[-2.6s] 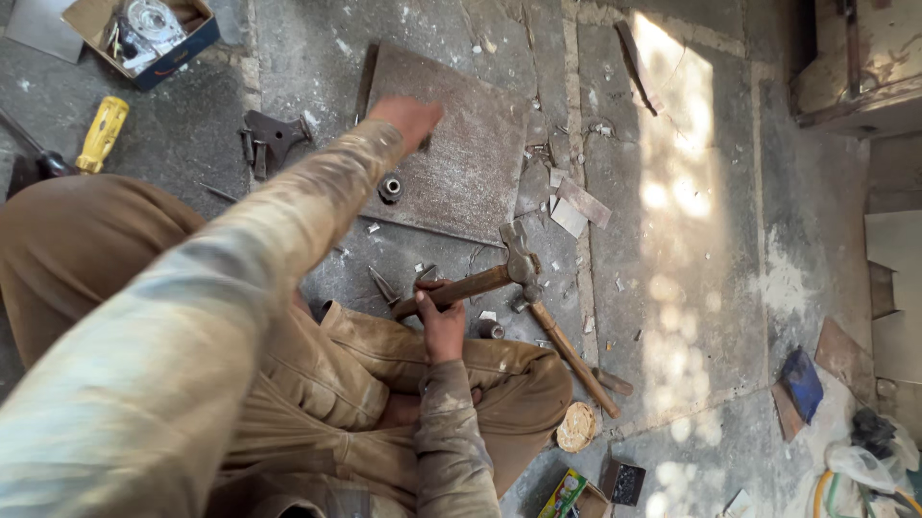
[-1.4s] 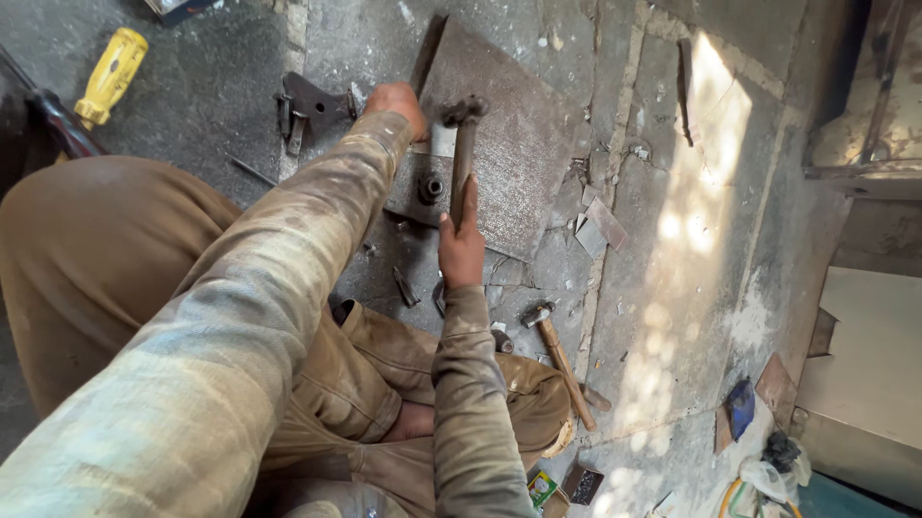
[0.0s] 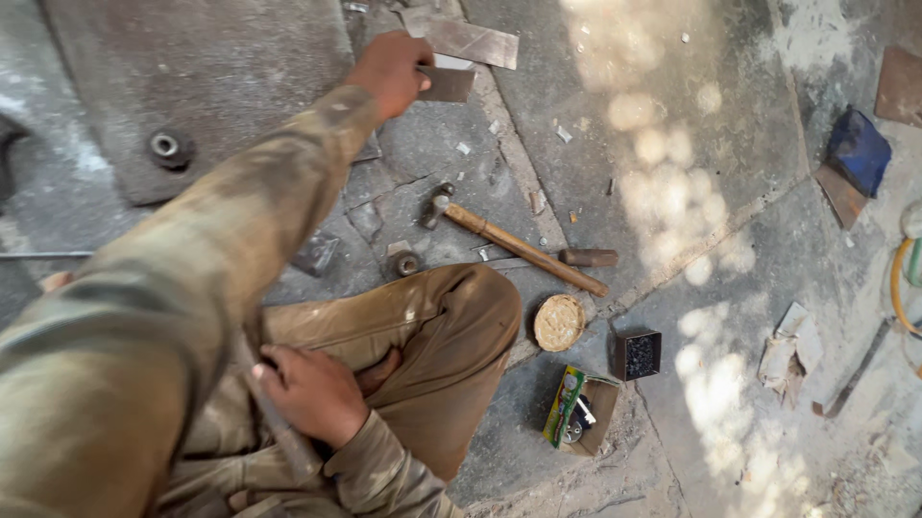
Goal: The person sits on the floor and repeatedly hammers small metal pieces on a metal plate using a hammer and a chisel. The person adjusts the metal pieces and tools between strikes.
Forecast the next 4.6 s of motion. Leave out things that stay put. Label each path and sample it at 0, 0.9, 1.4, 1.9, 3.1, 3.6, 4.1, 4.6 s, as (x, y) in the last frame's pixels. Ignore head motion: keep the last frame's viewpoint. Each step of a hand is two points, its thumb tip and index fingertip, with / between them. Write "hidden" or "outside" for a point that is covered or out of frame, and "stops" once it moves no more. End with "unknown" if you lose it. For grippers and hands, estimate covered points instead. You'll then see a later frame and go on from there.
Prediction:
large ball-peen hammer with dark handle: (281, 417) (264, 374) (279, 370) (305, 359) (359, 256) (369, 264) (303, 199) (420, 228)
small rectangular metal plate: (447, 83) (278, 147) stops
short steel chisel: hidden hidden (232, 125) (251, 109) (256, 132) (256, 135) (266, 147) hidden
left hand: (420, 78)/(422, 58) (282, 232)/(284, 236) (251, 135)/(260, 125) (266, 116)/(261, 109) (267, 138)/(265, 136) (268, 140)/(265, 141) (272, 155)/(271, 149) (280, 214)/(276, 210)
right hand: (260, 369)/(271, 358) (256, 389)/(263, 327) (270, 378)/(276, 334) (294, 389)/(309, 351) (345, 301)/(382, 241) (355, 312)/(396, 251) (313, 266)/(352, 201) (358, 231)/(370, 218)

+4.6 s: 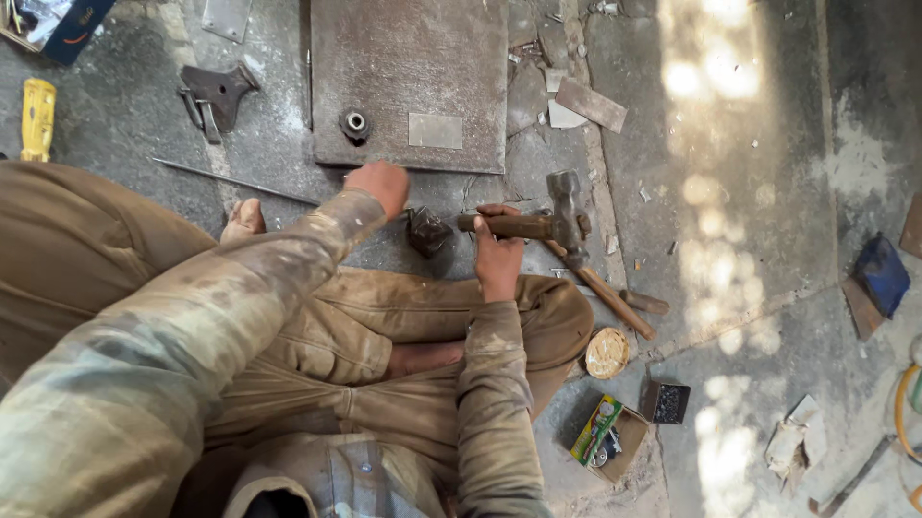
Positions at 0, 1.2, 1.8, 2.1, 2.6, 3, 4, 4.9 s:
large ball-peen hammer with dark handle: (527, 226) (498, 198) (401, 129) (371, 89) (352, 101) (389, 228) (389, 320) (389, 320)
small rectangular metal plate: (435, 131) (333, 62) (344, 82) (332, 62) (323, 60) (358, 98) (468, 219) (442, 185)
long thin metal punch: (238, 183) (238, 183) (238, 183) (238, 183) (238, 183) (238, 183) (238, 183) (267, 83)
left hand: (405, 187)/(400, 183) (313, 49)/(327, 40) (343, 69)/(326, 73) (324, 60)/(313, 61) (321, 57)/(310, 57) (327, 41)/(318, 36) (374, 147)/(383, 109) (322, 107)/(311, 90)
right hand: (474, 216)/(487, 207) (459, 207)/(472, 198) (407, 175)/(433, 134) (391, 155)/(409, 103) (378, 154)/(391, 104) (397, 249)/(413, 210) (481, 218)/(481, 204) (457, 198)/(462, 188)

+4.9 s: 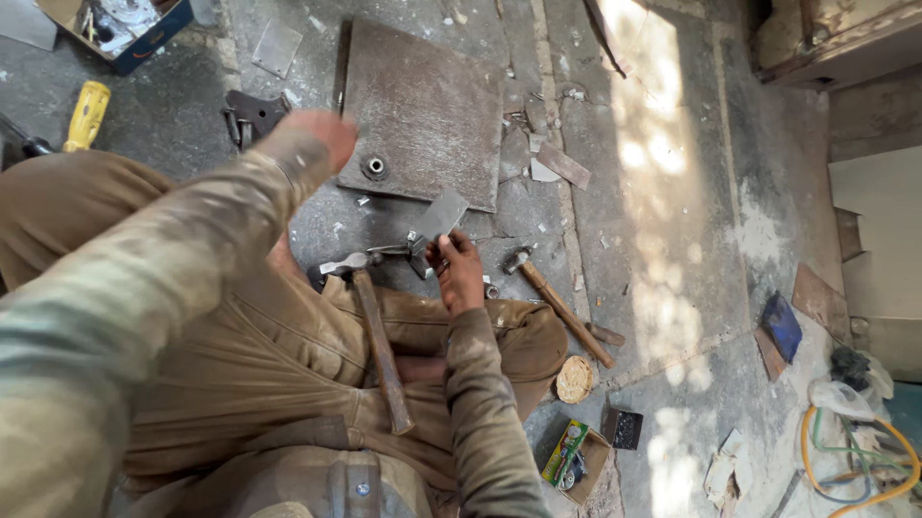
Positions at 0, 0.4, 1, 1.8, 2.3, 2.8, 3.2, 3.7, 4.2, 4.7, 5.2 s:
large ball-peen hammer with dark handle: (379, 342) (379, 342) (379, 342) (379, 342) (435, 304) (475, 191) (551, 244) (439, 267) (450, 256) (452, 129) (425, 119)
small rectangular metal plate: (442, 217) (389, 143) (383, 139) (385, 160) (385, 160) (385, 160) (385, 160) (375, 137) (368, 118) (361, 102) (362, 100)
long thin metal punch: (318, 111) (336, 83) (355, 100) (402, 102) (414, 129) (424, 130) (415, 130) outside (361, 17) (350, 96) (348, 93)
left hand: (339, 146)/(330, 131) (343, 64)/(333, 56) (370, 94)/(362, 85) (412, 119)/(411, 117) (426, 142)/(428, 144) (424, 146)/(427, 148) (418, 141)/(421, 149) (419, 24)/(407, 22) (381, 27)/(372, 34) (374, 128)/(345, 121) (375, 126)/(346, 126)
right hand: (445, 238)/(449, 231) (407, 173)/(410, 167) (399, 175)/(403, 170) (414, 205)/(428, 196) (429, 323)/(441, 285) (482, 257)/(502, 205) (484, 251)/(490, 251) (395, 258)/(402, 253) (395, 259)/(407, 254) (430, 177)/(465, 133) (423, 171)/(447, 131)

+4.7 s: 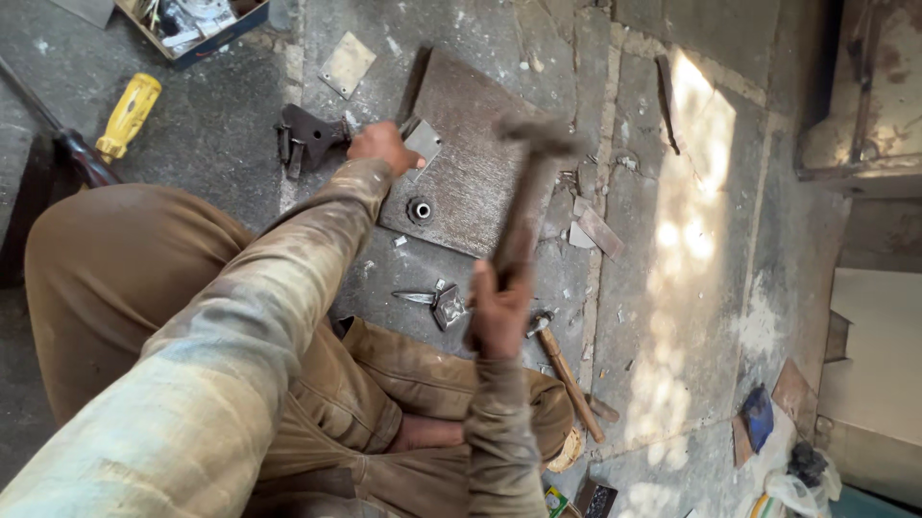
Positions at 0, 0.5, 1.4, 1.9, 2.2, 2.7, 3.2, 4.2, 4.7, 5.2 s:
large ball-peen hammer with dark handle: (516, 216) (481, 175) (394, 388) (382, 397) (382, 397) (382, 397) (382, 397) (387, 378) (524, 337) (538, 289)
small rectangular metal plate: (421, 145) (423, 146) (447, 125) (409, 180) (416, 188) (415, 192) (416, 196) (421, 221) hidden hidden
long thin metal punch: (408, 128) (407, 125) (448, 90) (414, 122) (424, 138) (443, 139) (448, 153) (474, 184) (475, 198) (477, 195)
left hand: (423, 163)/(392, 144) (424, 161)/(392, 151) (438, 118)/(425, 114) (414, 145)/(403, 130) (419, 160)/(413, 148) (458, 130)/(451, 121) (471, 141)/(460, 135) (474, 203)/(478, 206) (475, 214)/(476, 215) (472, 210)/(472, 207)
right hand: (479, 261)/(527, 222) (465, 231)/(501, 193) (408, 384)/(403, 361) (413, 228)/(432, 206) (429, 215)/(438, 209) (424, 213)/(431, 217) (423, 215)/(430, 217) (376, 382)/(387, 346) (497, 402)/(545, 348) (538, 360)/(560, 312)

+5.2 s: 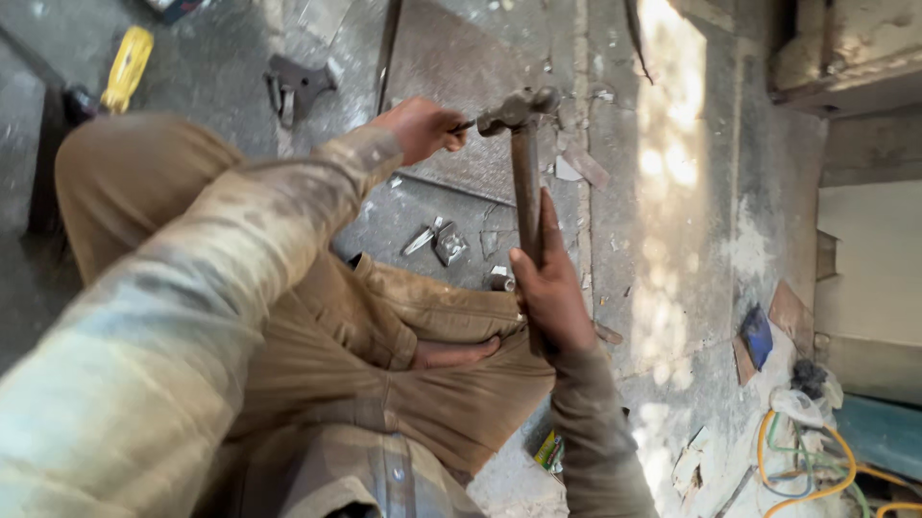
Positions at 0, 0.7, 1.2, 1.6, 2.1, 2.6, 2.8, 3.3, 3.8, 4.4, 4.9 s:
large ball-peen hammer with dark handle: (527, 194) (544, 231) (450, 279) (486, 163) (446, 117) (449, 123) (470, 186) (427, 362) (440, 361) stops
small rectangular metal plate: hidden hidden (432, 94) (412, 100) (414, 96) (413, 102) (412, 103) (353, 26) stops
long rusty metal strip: (585, 164) (585, 164) (585, 164) (585, 164) (585, 164) (585, 164) (585, 164) (585, 164) (610, 174) (481, 233) (497, 153)
long thin metal punch: (462, 125) (448, 87) (454, 22) (420, 45) (385, 70) (384, 82) (387, 79) (477, 111) (551, 137) (460, 205) (419, 91)
left hand: (459, 140)/(459, 138) (467, 82)/(459, 81) (457, 45)/(440, 38) (410, 111)/(381, 96) (406, 108)/(379, 101) (404, 117)/(373, 108) (400, 111)/(377, 96) (473, 118)/(470, 104) (597, 160)/(603, 153) (484, 218)/(469, 218) (433, 108)/(429, 97)
right hand: (533, 255)/(549, 211) (474, 262)/(508, 239) (398, 257)/(407, 254) (466, 207)/(506, 167) (449, 159)/(478, 116) (442, 175)/(469, 135) (453, 226)/(485, 191) (418, 344)/(417, 340) (428, 303)/(426, 275) (478, 271)/(465, 253) (488, 187)/(488, 180)

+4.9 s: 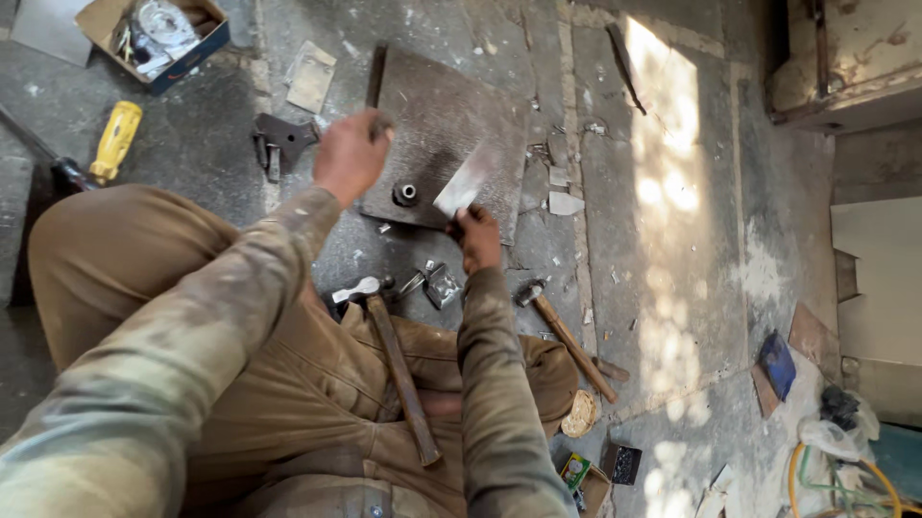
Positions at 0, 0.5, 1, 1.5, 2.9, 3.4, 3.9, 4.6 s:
large ball-peen hammer with dark handle: (401, 371) (401, 371) (401, 371) (401, 371) (417, 356) (498, 221) (488, 228) (544, 302)
long rusty metal strip: (468, 180) (478, 185) (428, 159) (410, 157) (415, 126) (415, 126) (415, 126) (463, 157)
long thin metal punch: (377, 128) (341, 178) (375, 113) (388, 124) (444, 157) (441, 151) (434, 159) (524, 148)
left hand: (392, 143)/(389, 133) (393, 197)/(402, 169) (386, 131)/(381, 122) (403, 106)/(392, 101) (451, 175)/(441, 158) (449, 173)/(439, 158) (442, 179)/(443, 164) (530, 151)/(526, 155)
right hand: (463, 213)/(464, 206) (471, 211)/(474, 206) (429, 195)/(431, 189) (412, 194)/(414, 189) (419, 352)/(420, 338) (526, 279)/(543, 247) (487, 290)/(517, 231) (503, 333)/(540, 311)

